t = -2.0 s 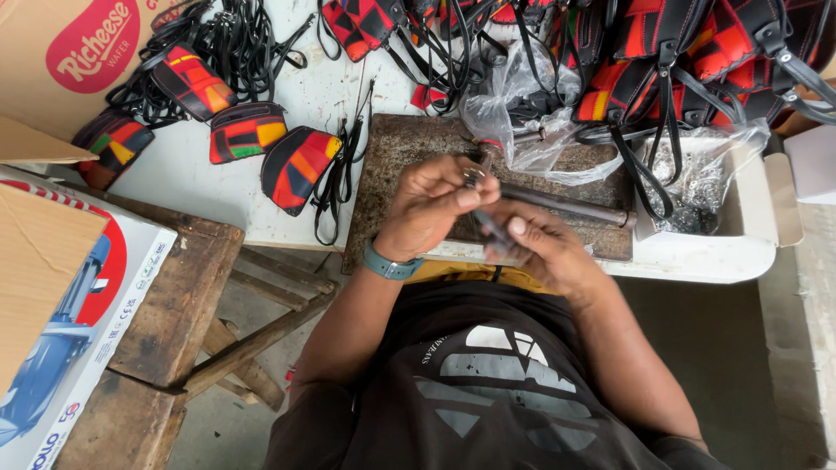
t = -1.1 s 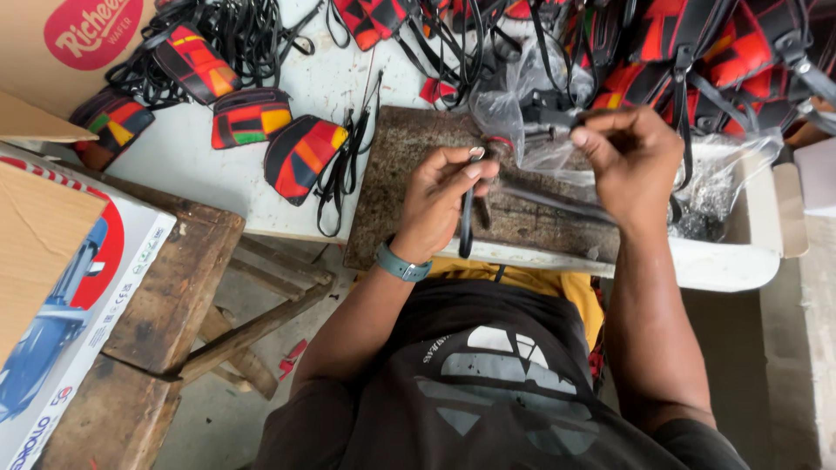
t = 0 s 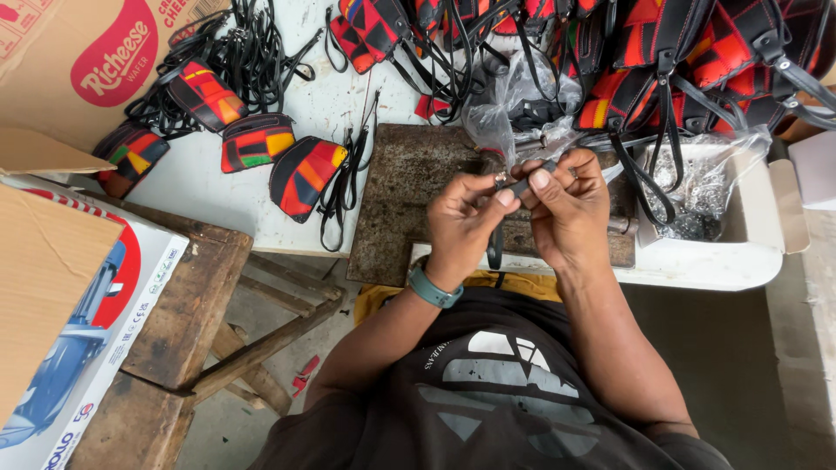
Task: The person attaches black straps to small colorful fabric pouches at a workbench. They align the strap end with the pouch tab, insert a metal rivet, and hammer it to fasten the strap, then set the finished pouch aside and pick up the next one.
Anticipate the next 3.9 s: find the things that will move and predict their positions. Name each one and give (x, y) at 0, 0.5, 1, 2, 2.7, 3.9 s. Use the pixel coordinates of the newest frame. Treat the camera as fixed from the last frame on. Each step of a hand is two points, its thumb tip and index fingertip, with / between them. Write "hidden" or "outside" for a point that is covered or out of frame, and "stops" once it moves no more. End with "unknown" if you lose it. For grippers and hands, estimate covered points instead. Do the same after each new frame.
black wrist strap with metal ring: (495, 242) (462, 257) (464, 267) (499, 241) (485, 247) (502, 202)
small black leather tab: (528, 183) (515, 208) (522, 210) (533, 195) (530, 218) (546, 195)
left hand: (506, 193)/(500, 180) (506, 202)/(504, 189) (504, 204)/(503, 195) (508, 202)/(521, 181) (508, 229)/(518, 206) (521, 211)/(525, 183)
right hand: (540, 176)/(560, 164) (519, 222)/(529, 210) (515, 226)/(523, 209) (534, 208)/(548, 196) (537, 231)/(544, 219) (550, 215)/(568, 199)

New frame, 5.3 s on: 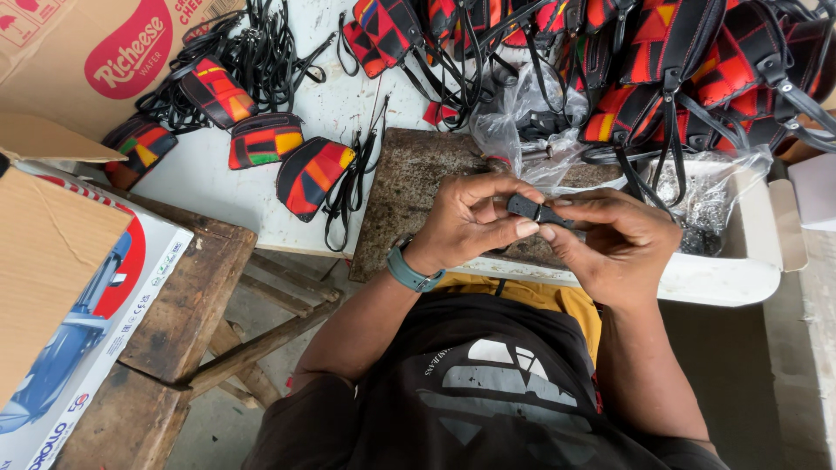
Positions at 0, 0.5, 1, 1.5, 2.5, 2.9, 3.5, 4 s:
black wrist strap with metal ring: (537, 214) (431, 183) (406, 179) stops
small black leather tab: (536, 211) (437, 126) (419, 135) stops
red patchwork zip pouch: (312, 176) (312, 176) (323, 158) (318, 145) (589, 203) (511, 208) (476, 221) (487, 213)
left hand: (529, 226)/(539, 195) (448, 123)/(438, 118) (347, 180)/(305, 131) (349, 171)/(300, 116) (577, 224)/(550, 170) (493, 217)/(472, 186) (473, 222)/(454, 194) (480, 213)/(462, 188)
right hand: (543, 225)/(561, 207) (499, 227)/(503, 206) (500, 226)/(503, 217) (500, 226)/(502, 218) (567, 215)/(558, 215) (728, 191)/(738, 181) (690, 187)/(690, 178) (703, 181)/(705, 176)

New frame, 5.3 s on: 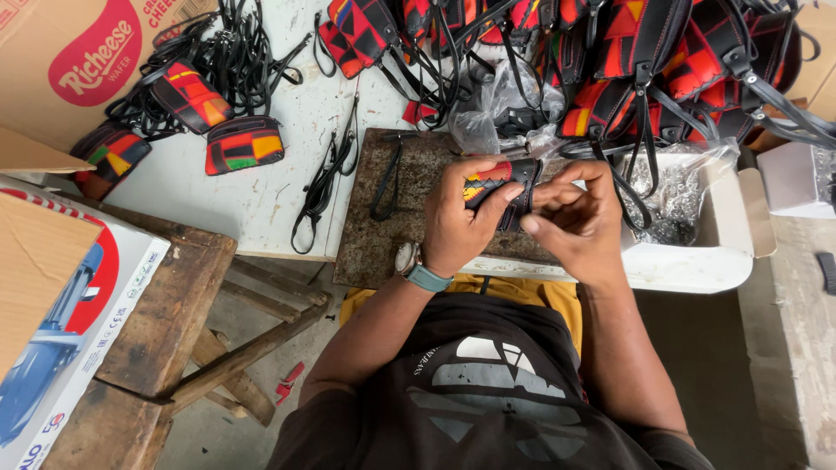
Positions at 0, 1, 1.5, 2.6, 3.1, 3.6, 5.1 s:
red patchwork zip pouch: (502, 191) (453, 208) (447, 217) (491, 201) (517, 212) (516, 210) (412, 241)
left hand: (519, 191)/(494, 162) (464, 208)/(446, 179) (461, 204)/(437, 184) (492, 195)/(478, 172) (522, 201)/(509, 173) (527, 202)/(500, 165) (429, 284)/(420, 274)
right hand: (533, 217)/(564, 182) (671, 164)/(678, 173) (663, 171)/(676, 168) (593, 184)/(595, 179) (546, 203)/(577, 188) (549, 214)/(571, 189) (427, 135)/(427, 123)

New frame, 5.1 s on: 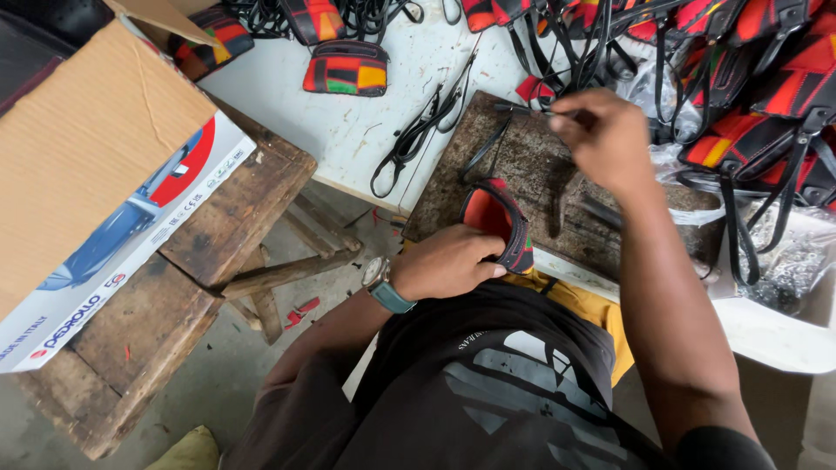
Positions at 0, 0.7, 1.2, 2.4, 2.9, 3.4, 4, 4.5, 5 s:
black wrist strap with metal ring: (485, 146) (638, 140) (584, 199) (663, 214) (601, 287) (595, 301) (571, 297) (515, 292) (535, 282)
small black leather tab: (520, 110) (578, 104) (602, 126) (634, 127) (571, 197) (570, 202) (568, 215) (533, 217) (547, 200)
red patchwork zip pouch: (499, 225) (504, 218) (511, 194) (523, 168) (571, 163) (561, 168) (565, 173) (549, 191) (560, 179)
left hand: (504, 272)/(496, 259) (507, 259)/(498, 255) (505, 225)/(500, 229) (506, 180)/(511, 173) (557, 186)/(550, 195) (560, 199)/(550, 206) (568, 210)/(557, 215) (530, 207)/(540, 198) (540, 195)/(546, 190)
right hand: (552, 121)/(556, 109) (597, 87)/(583, 86) (636, 120)/(623, 120) (670, 114)/(660, 112) (587, 197)/(621, 190) (581, 202)/(614, 198) (583, 223)/(603, 216) (787, 278)/(784, 276) (762, 265)/(763, 273)

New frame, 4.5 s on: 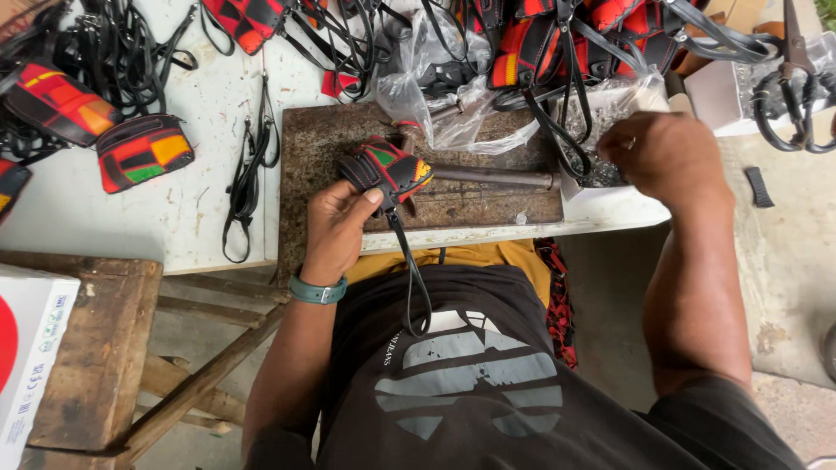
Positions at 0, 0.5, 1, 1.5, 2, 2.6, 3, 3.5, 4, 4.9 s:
black wrist strap with metal ring: (411, 274) (416, 261) (415, 255) (429, 234) (416, 249) (454, 249) (481, 237) (485, 242) (478, 262) (482, 192)
small black leather tab: (388, 200) (383, 182) (382, 175) (392, 151) (394, 164) (447, 180) (465, 181) (470, 188) (444, 172) (408, 149)
red patchwork zip pouch: (385, 171) (381, 158) (378, 153) (387, 133) (397, 139) (431, 131) (420, 136) (422, 138) (418, 162) (408, 156)
left hand: (376, 194)/(381, 181) (372, 181)/(377, 173) (371, 172)/(377, 166) (380, 145)/(386, 154) (388, 152)/(390, 163) (443, 171)/(438, 173) (455, 185)/(454, 174) (461, 195)/(462, 182) (462, 218)/(461, 217) (402, 173)/(400, 150)
right hand: (614, 144)/(613, 143) (602, 138)/(609, 143) (599, 133)/(608, 144) (607, 127)/(618, 138) (615, 132)/(621, 126) (463, 191)/(481, 173) (480, 181)/(516, 163) (476, 191)/(517, 169) (480, 209)/(488, 158) (424, 160)/(448, 129)

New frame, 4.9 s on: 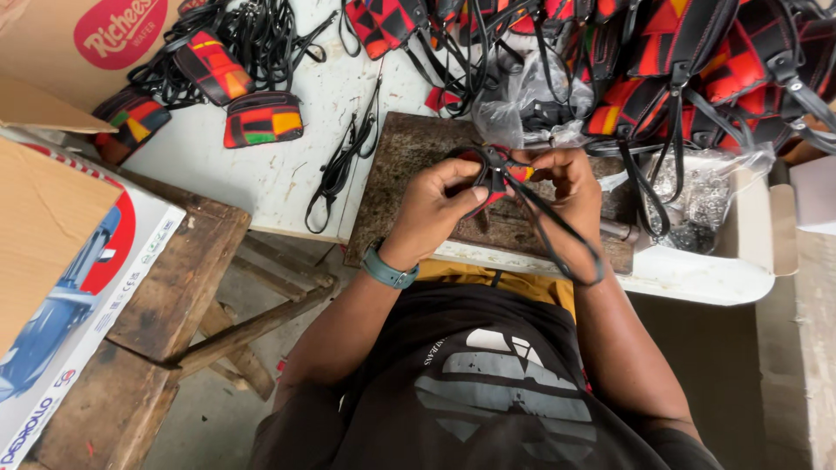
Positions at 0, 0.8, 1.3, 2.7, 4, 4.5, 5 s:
black wrist strap with metal ring: (555, 228) (521, 186) (522, 132) (480, 128) (443, 99) (443, 96) (470, 97)
small black leather tab: (495, 172) (485, 164) (490, 163) (487, 175) (458, 171) (460, 162) (489, 164)
red patchwork zip pouch: (494, 179) (483, 193) (493, 191) (484, 206) (476, 188) (473, 180) (502, 178)
left hand: (484, 193)/(488, 172) (479, 181)/(487, 170) (483, 172)/(487, 171) (482, 187)/(474, 192) (457, 184)/(451, 190) (453, 173)/(454, 175) (482, 178)/(479, 179)
right hand: (507, 186)/(538, 163) (493, 187)/(515, 170) (507, 194)/(513, 179) (491, 207)/(502, 200) (680, 214)/(689, 207) (686, 191)/(692, 196) (639, 208)/(645, 206)

